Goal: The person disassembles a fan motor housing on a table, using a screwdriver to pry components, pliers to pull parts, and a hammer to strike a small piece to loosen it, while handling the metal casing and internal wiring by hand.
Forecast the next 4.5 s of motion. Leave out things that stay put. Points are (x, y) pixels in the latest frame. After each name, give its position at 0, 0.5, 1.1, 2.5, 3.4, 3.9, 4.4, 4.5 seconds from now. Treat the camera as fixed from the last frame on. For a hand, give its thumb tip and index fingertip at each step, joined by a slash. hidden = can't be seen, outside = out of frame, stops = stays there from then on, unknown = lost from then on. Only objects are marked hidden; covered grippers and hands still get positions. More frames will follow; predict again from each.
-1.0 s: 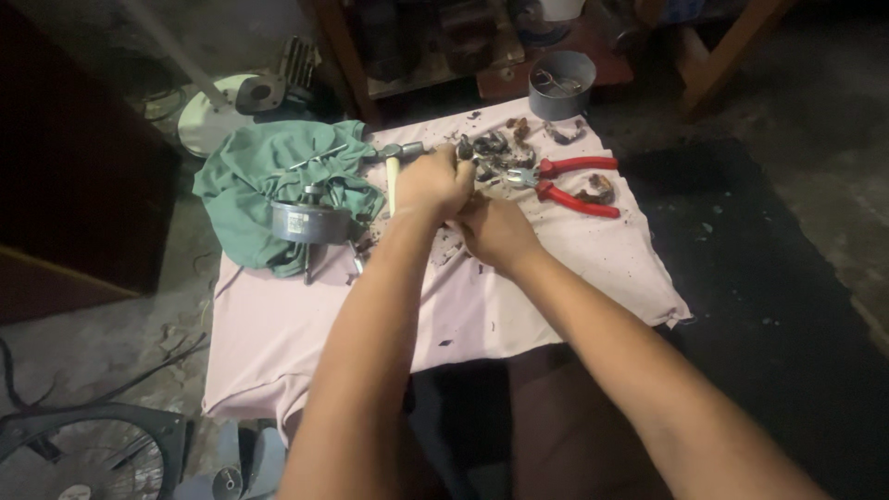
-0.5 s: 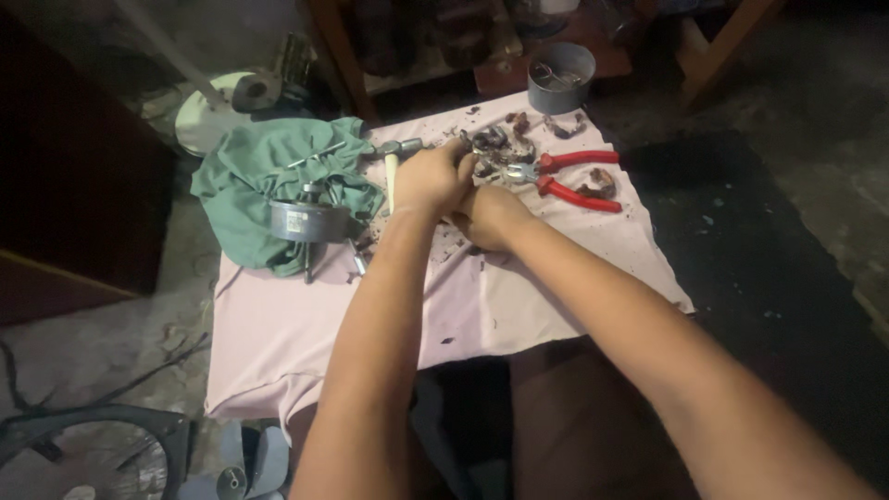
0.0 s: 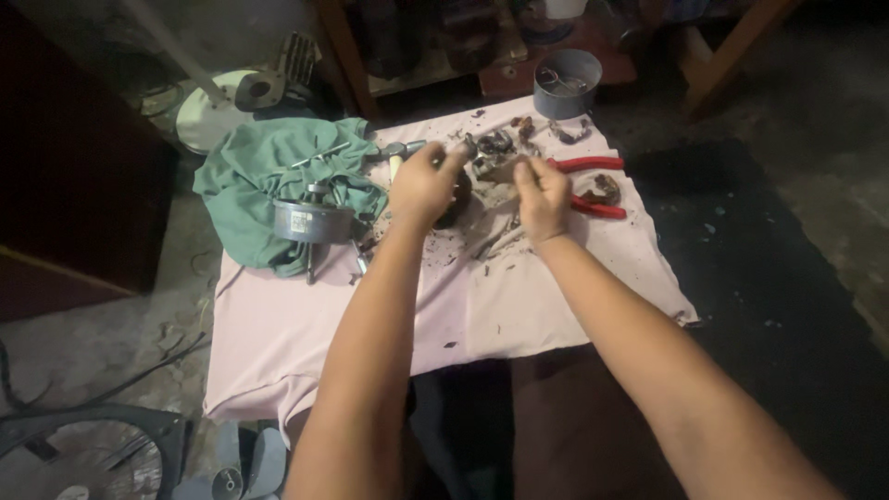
small brown piece of sandpaper: (506, 172) (490, 187) (491, 186) (514, 174) (491, 193) (489, 193) (499, 175) (490, 181)
left hand: (460, 152)/(443, 157) (430, 170)/(423, 176) (426, 174)/(419, 179) (425, 175)/(419, 180) (429, 156)/(427, 173) (454, 162)/(429, 167) (460, 166)/(443, 180) (450, 156)/(442, 171)
right hand: (516, 165)/(513, 178) (496, 197)/(486, 166) (484, 190)/(492, 178) (512, 181)/(514, 139) (483, 194)/(491, 162) (486, 199)/(491, 167) (493, 185)/(509, 164) (494, 181)/(500, 172)

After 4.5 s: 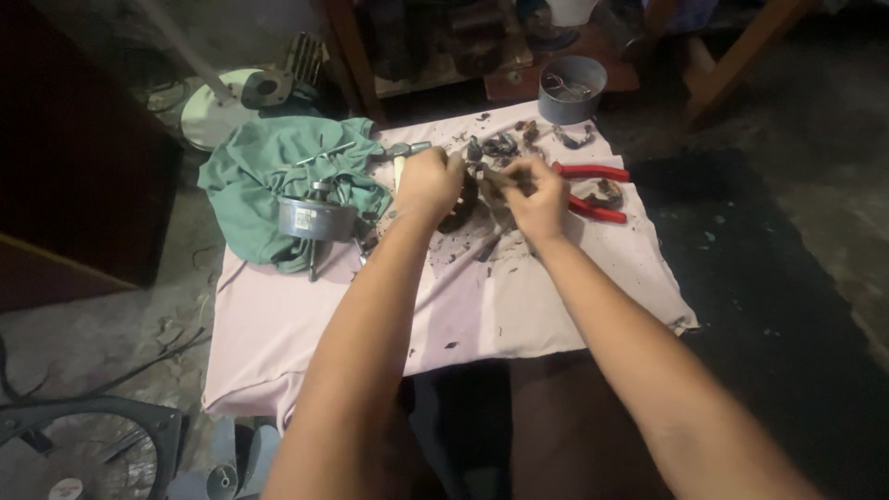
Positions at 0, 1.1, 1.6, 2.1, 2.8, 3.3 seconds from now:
small brown piece of sandpaper: (497, 181) (470, 201) (479, 213) (495, 170) (513, 118) (479, 155)
left hand: (458, 155)/(449, 169) (451, 154)/(447, 154) (448, 156)/(446, 157) (449, 156)/(448, 160) (466, 156)/(462, 156) (467, 159)/(469, 149)
right hand: (501, 181)/(507, 172) (456, 221)/(464, 191) (471, 229)/(470, 207) (462, 251)/(451, 220) (509, 132)/(513, 116) (484, 166)/(484, 152)

